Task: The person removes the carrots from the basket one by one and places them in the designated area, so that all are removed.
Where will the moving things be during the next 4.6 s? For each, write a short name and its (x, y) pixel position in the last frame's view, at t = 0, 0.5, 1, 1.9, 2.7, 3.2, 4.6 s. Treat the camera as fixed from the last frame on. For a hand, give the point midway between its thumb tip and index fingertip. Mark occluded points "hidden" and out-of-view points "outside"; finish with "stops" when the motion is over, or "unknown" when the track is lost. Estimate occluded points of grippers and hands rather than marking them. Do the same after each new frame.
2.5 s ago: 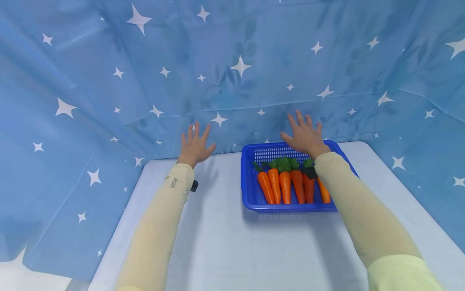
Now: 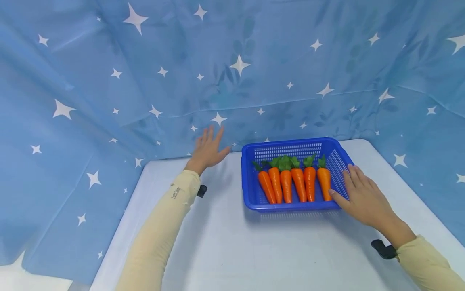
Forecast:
left hand: (230, 136) (234, 128) (246, 133) (263, 150) (269, 159) (273, 164) (273, 172)

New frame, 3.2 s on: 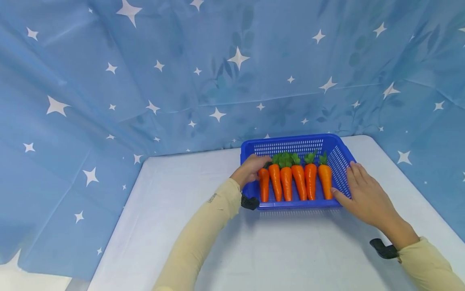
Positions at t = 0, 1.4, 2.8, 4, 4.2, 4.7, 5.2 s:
orange toy carrot with green leaves: (264, 182) (271, 182) (274, 175) (245, 167) (242, 167) (232, 169) (228, 177)
left hand: (273, 161) (273, 169) (277, 162) (247, 151) (243, 152) (233, 154) (230, 164)

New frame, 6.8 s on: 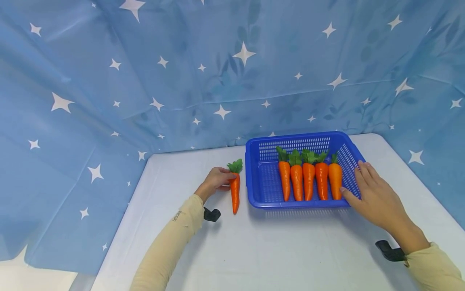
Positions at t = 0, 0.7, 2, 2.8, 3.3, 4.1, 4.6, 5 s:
orange toy carrot with green leaves: (235, 189) (238, 177) stops
left hand: (236, 175) (229, 153) (259, 139) (277, 144) (283, 147) (289, 155) (290, 157) (292, 160)

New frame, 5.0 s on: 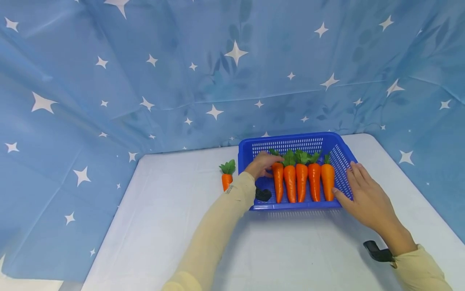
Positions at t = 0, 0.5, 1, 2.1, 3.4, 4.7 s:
orange toy carrot with green leaves: (278, 178) (279, 179) (279, 179) (279, 174) (264, 171) (232, 171)
left hand: (285, 161) (284, 166) (284, 165) (283, 161) (267, 155) (234, 155)

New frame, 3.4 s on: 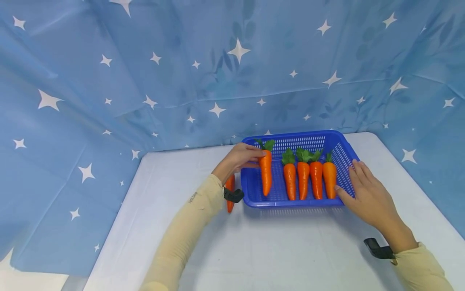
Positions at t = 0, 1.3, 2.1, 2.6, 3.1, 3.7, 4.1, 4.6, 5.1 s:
orange toy carrot with green leaves: (266, 169) (234, 169) (222, 173) (215, 177) (215, 184) (218, 191) stops
left hand: (269, 153) (237, 153) (224, 159) (217, 163) (217, 170) (221, 177) (221, 176) (218, 174) (211, 165)

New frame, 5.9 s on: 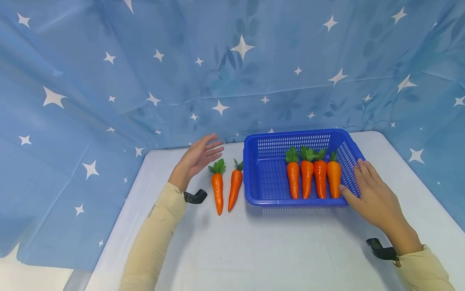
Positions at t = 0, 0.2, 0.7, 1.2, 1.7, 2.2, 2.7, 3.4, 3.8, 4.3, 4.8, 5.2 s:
left hand: (219, 136) (225, 133) (242, 132) (258, 135) (268, 138) (274, 140) (277, 141) (284, 144) (288, 148) (288, 151) (290, 153) (298, 155)

